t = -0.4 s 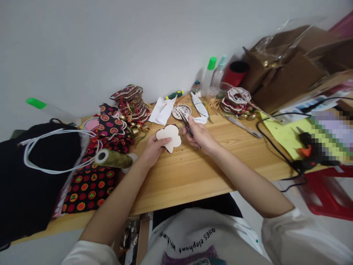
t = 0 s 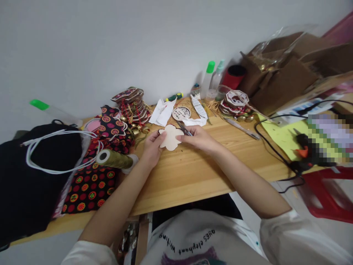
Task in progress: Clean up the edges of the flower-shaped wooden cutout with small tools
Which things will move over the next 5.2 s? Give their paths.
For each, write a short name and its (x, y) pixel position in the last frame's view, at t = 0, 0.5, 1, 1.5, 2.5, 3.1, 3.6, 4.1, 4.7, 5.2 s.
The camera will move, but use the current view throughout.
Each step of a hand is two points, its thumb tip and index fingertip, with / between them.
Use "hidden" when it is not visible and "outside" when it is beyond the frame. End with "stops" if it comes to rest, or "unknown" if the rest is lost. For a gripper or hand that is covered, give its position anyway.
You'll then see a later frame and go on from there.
flower-shaped wooden cutout: (170, 138) (166, 124) (170, 127) (170, 128) (170, 128) (171, 129) (171, 129) (171, 130) (170, 130) (167, 126)
left hand: (167, 132)/(166, 131) (163, 130)/(161, 136) (164, 133)/(162, 139) (164, 133)/(162, 139) (164, 134)/(161, 139) (164, 134)/(162, 139) (164, 134)/(162, 140) (165, 134)/(162, 139) (165, 134)/(162, 139) (162, 131)/(158, 138)
right hand: (175, 137)/(184, 139) (180, 129)/(179, 147) (177, 140)/(184, 151) (179, 141)/(187, 151) (178, 142)/(188, 151) (178, 143)/(188, 152) (178, 142)/(188, 151) (178, 142)/(188, 150) (178, 142)/(188, 151) (178, 145)/(187, 152)

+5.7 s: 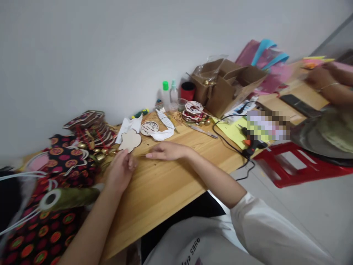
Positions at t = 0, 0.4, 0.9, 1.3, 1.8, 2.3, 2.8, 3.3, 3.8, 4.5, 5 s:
flower-shaped wooden cutout: (130, 141) (126, 139) (133, 141) (135, 143) (137, 144) stops
right hand: (145, 158)/(158, 162) (145, 149)/(159, 153) (146, 151)/(162, 153) (146, 156)/(163, 155) (147, 160)/(162, 159) (148, 158)/(159, 162) (148, 158)/(160, 163) (148, 159)/(160, 163) (146, 157)/(158, 162) (147, 159)/(160, 162) (147, 160)/(160, 164)

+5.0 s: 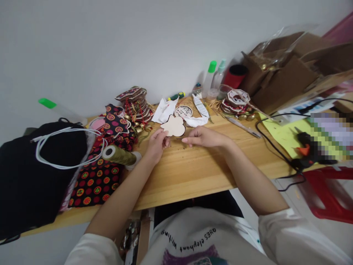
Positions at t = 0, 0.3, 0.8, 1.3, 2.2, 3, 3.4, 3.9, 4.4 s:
small dark thread snips: hidden hidden hidden hidden (187, 125) (184, 135) (184, 136) hidden hidden
right hand: (181, 142)/(191, 149) (181, 140)/(190, 147) (181, 140)/(191, 147) (181, 140)/(192, 146) (182, 132)/(193, 136) (183, 140)/(190, 145) (183, 140)/(187, 151) (181, 144)/(187, 151) (182, 144)/(188, 151)

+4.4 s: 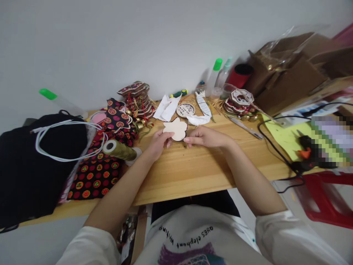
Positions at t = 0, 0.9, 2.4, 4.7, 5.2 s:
flower-shaped wooden cutout: (176, 130) (174, 125) (172, 127) (184, 132) (178, 136)
right hand: (183, 142)/(189, 149) (183, 141)/(192, 149) (183, 138)/(192, 146) (187, 125)/(196, 128) (184, 129)/(191, 130)

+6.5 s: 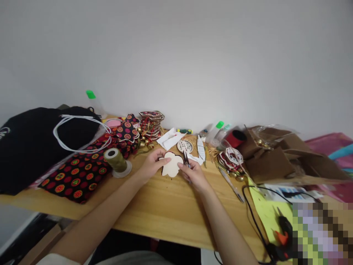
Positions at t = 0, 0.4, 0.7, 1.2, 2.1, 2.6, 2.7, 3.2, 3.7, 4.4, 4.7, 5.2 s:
right hand: (178, 163)/(181, 167) (189, 156)/(180, 167) (185, 158)/(185, 178) (185, 156)/(186, 176) (184, 157)/(184, 171) stops

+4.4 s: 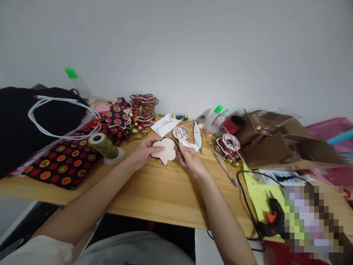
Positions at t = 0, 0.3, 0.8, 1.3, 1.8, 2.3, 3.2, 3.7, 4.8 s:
small dark thread snips: (178, 152) (178, 152) (178, 152) (177, 152) (177, 152) (177, 152) (182, 147) stops
left hand: (166, 149)/(161, 145) (166, 149)/(162, 145) (166, 148)/(163, 144) (167, 151)/(166, 146) (166, 147)/(164, 143) (166, 147)/(164, 145) (168, 152)/(168, 149) (169, 151)/(170, 147) (169, 147)/(168, 146)
right hand: (180, 142)/(179, 157) (178, 143)/(179, 158) (178, 143)/(178, 158) (179, 144)/(177, 158) (178, 144)/(177, 159) (178, 144)/(178, 159) (172, 152)/(172, 150) (173, 150)/(172, 146) (187, 140)/(177, 152)

